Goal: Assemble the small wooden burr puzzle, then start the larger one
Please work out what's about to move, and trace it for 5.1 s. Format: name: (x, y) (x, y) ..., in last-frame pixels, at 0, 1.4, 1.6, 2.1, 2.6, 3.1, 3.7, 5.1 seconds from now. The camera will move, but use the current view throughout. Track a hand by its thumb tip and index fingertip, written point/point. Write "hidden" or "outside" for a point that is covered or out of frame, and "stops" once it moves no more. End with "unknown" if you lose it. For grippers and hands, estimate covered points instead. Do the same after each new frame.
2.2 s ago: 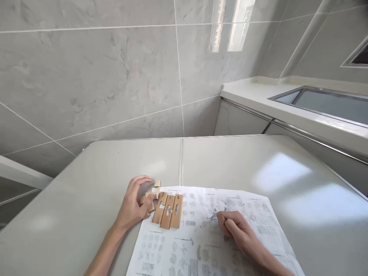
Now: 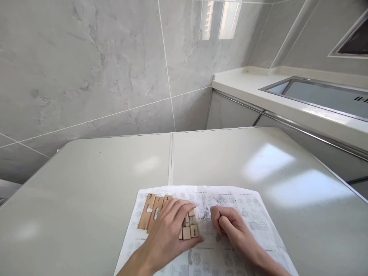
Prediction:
small notched wooden block marked 3: (194, 225) (201, 213) (202, 214) (204, 214) (204, 215) (203, 223) (198, 229) (174, 206)
small notched wooden block marked 1: (180, 229) (178, 224) (178, 223) (171, 217) (176, 211) (188, 221) (193, 224) (182, 204)
small notched wooden block marked 2: (186, 228) (184, 215) (184, 215) (184, 215) (184, 215) (184, 215) (184, 215) (191, 224)
left hand: (201, 241)/(198, 209) (188, 246)/(181, 207) (188, 238)/(181, 205) (179, 219)/(179, 195) (179, 212)/(183, 199) (181, 214)/(188, 203) (194, 226)/(198, 207) (174, 199)/(172, 192)
right hand: (217, 221)/(223, 234) (201, 230)/(201, 218) (201, 232)/(202, 197) (201, 230)/(201, 199) (203, 230)/(200, 200) (207, 238)/(198, 201) (204, 236)/(192, 209) (198, 238)/(192, 233)

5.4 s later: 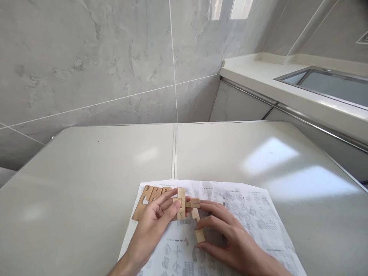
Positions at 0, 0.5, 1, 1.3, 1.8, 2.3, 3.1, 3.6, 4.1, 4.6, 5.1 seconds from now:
small notched wooden block marked 3: (181, 203) (186, 214) (190, 217) (193, 221) (194, 220) (192, 216) (194, 220) (194, 223) (194, 227) (196, 246) (228, 187)
small notched wooden block marked 1: (190, 202) (197, 218) (199, 223) (199, 230) (195, 234) (194, 226) (198, 232) (199, 241) (200, 242) (205, 254) (227, 190)
small notched wooden block marked 2: (198, 225) (213, 213) (208, 216) (206, 221) (203, 230) (206, 227) (205, 225) (202, 232) (204, 235) (209, 252) (230, 186)
left hand: (179, 198)/(175, 187) (186, 207)/(188, 197) (190, 209)/(192, 203) (193, 212)/(195, 201) (189, 213)/(193, 215) (194, 217)/(195, 201) (205, 252)/(195, 204) (214, 268)/(203, 211) (213, 273)/(203, 212) outside/(212, 222) (208, 255)/(206, 214)
right hand: (203, 240)/(198, 233) (211, 227)/(208, 200) (211, 217)/(204, 213) (212, 221)/(202, 215) (214, 231)/(200, 228) (215, 228)/(202, 224) (213, 228)/(204, 220) (210, 237)/(201, 228) (209, 232)/(205, 235) (212, 239)/(224, 263) (230, 196)/(229, 219)

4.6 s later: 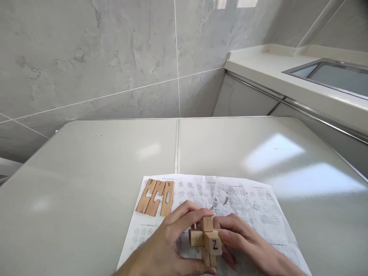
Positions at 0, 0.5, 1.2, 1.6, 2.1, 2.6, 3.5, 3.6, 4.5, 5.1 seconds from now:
small notched wooden block marked 3: (200, 238) (232, 181) (249, 177) stops
small notched wooden block marked 1: (208, 245) (231, 183) (247, 177) stops
small notched wooden block marked 2: (213, 243) (234, 180) (248, 180) stops
flat C-notched wooden slat marked 3: (145, 196) (145, 196) (145, 196) (145, 196) (145, 196) (147, 201) (173, 211) (174, 205) (166, 200) (188, 216)
flat C-notched wooden slat marked 1: (155, 199) (155, 199) (155, 199) (155, 199) (155, 199) (155, 199) (184, 209) (184, 206) stops
flat wooden slat with oval slot marked 2: (167, 198) (167, 198) (167, 198) (167, 198) (167, 198) (167, 198) (198, 206) (198, 206) (202, 211) (211, 211)
left hand: outside/(216, 214) (211, 246)/(209, 207) (208, 241)/(214, 230) (208, 241)/(214, 232) (206, 239)/(213, 240) (165, 223)/(166, 177) (194, 229)/(195, 190) (182, 210)/(182, 189) (169, 201)/(162, 207) (182, 213)/(183, 226)
right hand: (215, 231)/(226, 254) (233, 189)/(232, 213) (246, 181)/(242, 188) (248, 182)/(240, 190) (221, 201)/(224, 220) (218, 203)/(222, 222) (214, 214)/(213, 216) (212, 217)/(207, 204) (203, 227)/(201, 211) (216, 235)/(218, 213)

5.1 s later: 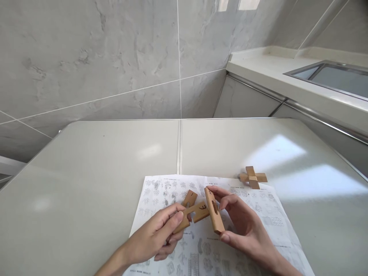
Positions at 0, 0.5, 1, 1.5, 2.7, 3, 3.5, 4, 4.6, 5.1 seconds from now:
flat C-notched wooden slat marked 3: (191, 215) (195, 221) (194, 225) (195, 226) (197, 233) (200, 232) (205, 239) (205, 238) (182, 195) (188, 202)
flat C-notched wooden slat marked 1: (187, 203) (187, 203) (187, 203) (187, 203) (187, 203) (187, 203) (187, 203) (187, 203) (187, 203) (197, 225)
flat wooden slat with oval slot marked 2: (214, 211) (214, 217) (214, 220) (214, 222) (205, 235) (205, 235) (200, 244) (199, 244) (179, 200) (186, 208)
left hand: (185, 213)/(186, 226) (188, 220)/(188, 233) (189, 222)/(189, 236) (188, 224)/(188, 238) (191, 228)/(194, 241) (192, 229)/(194, 241) (196, 235)/(196, 245) (194, 236)/(196, 244) (174, 200)/(182, 212) (181, 206)/(192, 217)
right hand: (220, 235)/(221, 213) (223, 252)/(216, 209) (222, 256)/(209, 207) (224, 257)/(212, 214) outside/(204, 210) (212, 274)/(204, 212) outside/(201, 214) outside/(200, 214) (208, 235)/(196, 213) (202, 241)/(192, 209)

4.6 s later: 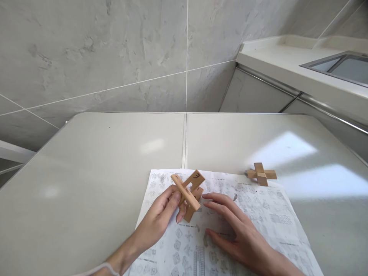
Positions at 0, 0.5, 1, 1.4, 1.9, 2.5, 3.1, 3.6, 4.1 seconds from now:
flat C-notched wooden slat marked 3: (189, 187) (195, 194) (193, 188) (196, 196) (201, 203) (208, 213) (209, 208) (211, 206) (216, 217)
flat C-notched wooden slat marked 1: (193, 205) (204, 218) (217, 217) (238, 214) (230, 219) (222, 228) (222, 230) (221, 229) (214, 238)
flat wooden slat with oval slot marked 2: (186, 192) (193, 200) (191, 197) (196, 206) (199, 213) (205, 221) (207, 218) (206, 217) (211, 226)
left hand: (181, 192)/(188, 204) (188, 198)/(198, 210) (191, 202)/(199, 207) (199, 215)/(199, 213) (201, 221)/(202, 225) (208, 225)/(207, 249) (209, 224)/(210, 233) (204, 222)/(195, 205) (207, 232)/(213, 201)
right hand: (213, 228)/(202, 206) (207, 234)/(198, 202) (211, 236)/(210, 199) (249, 247)/(218, 195) (238, 257)/(217, 193) (224, 269)/(216, 200) (226, 259)/(211, 200) (221, 255)/(211, 200) (214, 266)/(211, 203)

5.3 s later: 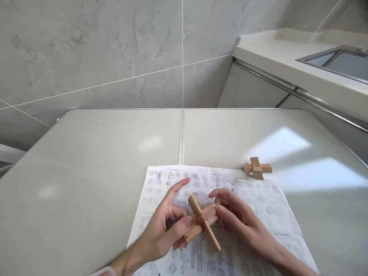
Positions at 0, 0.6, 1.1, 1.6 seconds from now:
flat C-notched wooden slat marked 3: (207, 215) (200, 211) (206, 223) (233, 169)
flat C-notched wooden slat marked 1: (204, 223) (199, 224) (202, 232) (225, 175)
flat wooden slat with oval slot marked 2: (202, 222) (196, 220) (198, 229) (228, 173)
left hand: (192, 214)/(187, 180) (187, 203)/(191, 185) (191, 208)/(198, 202) (182, 193)/(189, 185)
right hand: (217, 205)/(209, 199) (227, 228)/(220, 233) (218, 235)/(226, 267) (240, 182)/(241, 203)

